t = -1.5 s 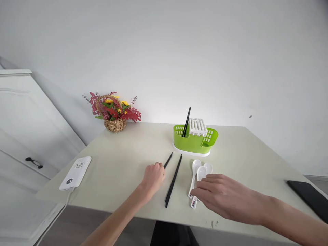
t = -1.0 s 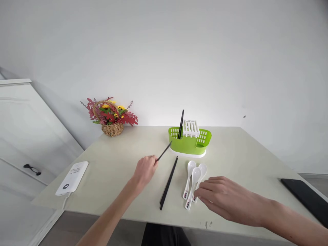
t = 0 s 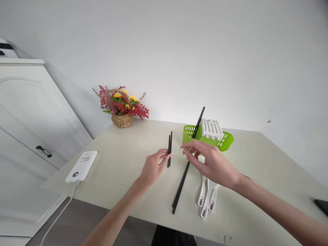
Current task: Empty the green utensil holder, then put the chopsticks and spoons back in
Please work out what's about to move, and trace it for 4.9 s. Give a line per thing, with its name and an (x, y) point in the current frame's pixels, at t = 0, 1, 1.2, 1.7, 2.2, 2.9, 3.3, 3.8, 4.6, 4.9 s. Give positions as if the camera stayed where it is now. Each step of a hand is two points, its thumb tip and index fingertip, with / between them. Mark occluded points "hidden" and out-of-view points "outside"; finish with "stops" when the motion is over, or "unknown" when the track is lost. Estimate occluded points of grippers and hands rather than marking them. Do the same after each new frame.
pair of black chopsticks: (170, 150) (200, 126) (217, 106) (196, 123) (198, 120) stops
pair of black chopsticks: (181, 184) (181, 184) (181, 184) (181, 184) (181, 184) (190, 167) (195, 156) (204, 160) (201, 158) (195, 137)
right hand: (188, 154)/(182, 151) (214, 111)/(216, 116) (236, 87)/(236, 94) (197, 108)/(199, 113) (198, 131)/(196, 122) (227, 208)/(213, 204) (239, 184)/(227, 181) (208, 141)/(206, 145) (204, 143)/(212, 153) (223, 141)/(215, 140)

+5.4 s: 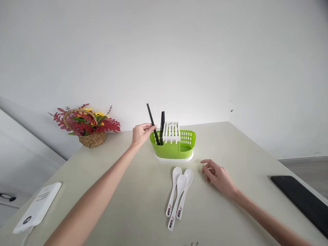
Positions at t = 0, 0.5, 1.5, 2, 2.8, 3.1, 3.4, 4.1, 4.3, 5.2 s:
pair of black chopsticks: (153, 124) (159, 128) (159, 131) stops
white soup spoon: (185, 191) (185, 191) (187, 191) (193, 147) (158, 145) (165, 149) stops
white soup spoon: (177, 200) (177, 200) (177, 200) (177, 200) (177, 200) (177, 200) (177, 200) (178, 203) (177, 205) (153, 144)
left hand: (158, 127)/(154, 128) (163, 130)/(159, 132) (143, 153)/(146, 157) (144, 157)/(147, 161) (146, 162)/(147, 167) stops
right hand: (203, 166)/(201, 166) (202, 166)/(201, 167) (189, 170)/(194, 178) (202, 136)/(207, 139) (161, 144)/(158, 145) (160, 149)/(160, 144) (165, 154)/(161, 145) (183, 182)/(180, 185) (183, 182)/(180, 188) (156, 142)/(153, 146)

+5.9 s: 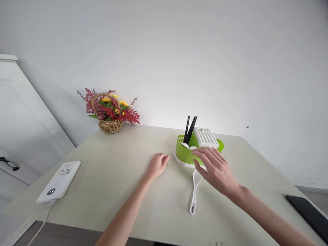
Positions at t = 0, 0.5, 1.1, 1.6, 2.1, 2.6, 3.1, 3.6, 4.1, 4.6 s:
white soup spoon: (195, 191) (195, 189) (186, 199) (193, 172) (182, 129) (183, 139) (181, 139) (180, 140) stops
left hand: (169, 157)/(168, 163) (169, 157)/(169, 162) (180, 178)/(180, 178) (186, 160)/(183, 156) (177, 125)/(174, 123) (183, 138)/(184, 137) (178, 138)/(182, 137) (160, 149)/(160, 148) (167, 177)/(168, 179) (168, 195)/(171, 199)
right hand: (197, 160)/(191, 155) (197, 178)/(202, 179) (180, 186)/(190, 195) (198, 206)/(200, 210) (197, 205)/(199, 213) (196, 203)/(199, 212) (196, 202)/(199, 212) (194, 201)/(197, 211) (212, 173)/(220, 160) (210, 167)/(213, 157)

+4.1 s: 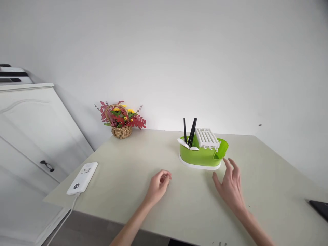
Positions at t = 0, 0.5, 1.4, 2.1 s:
pair of black chopsticks: (192, 133) (194, 133) (216, 125) (221, 124)
pair of black chopsticks: (185, 132) (186, 132) (208, 125) (212, 124)
white soup spoon: (194, 148) (196, 149) (221, 140) (225, 139)
white soup spoon: (186, 146) (188, 147) (212, 137) (216, 137)
white soup spoon: (181, 141) (183, 143) (206, 135) (211, 134)
green utensil holder: (202, 152) (204, 152) (225, 145) (230, 145)
left hand: (169, 175)/(171, 178) (170, 191)/(173, 195) stops
right hand: (213, 172)/(222, 159) (213, 167)/(218, 157) (233, 156)/(240, 148) (236, 158)/(247, 146)

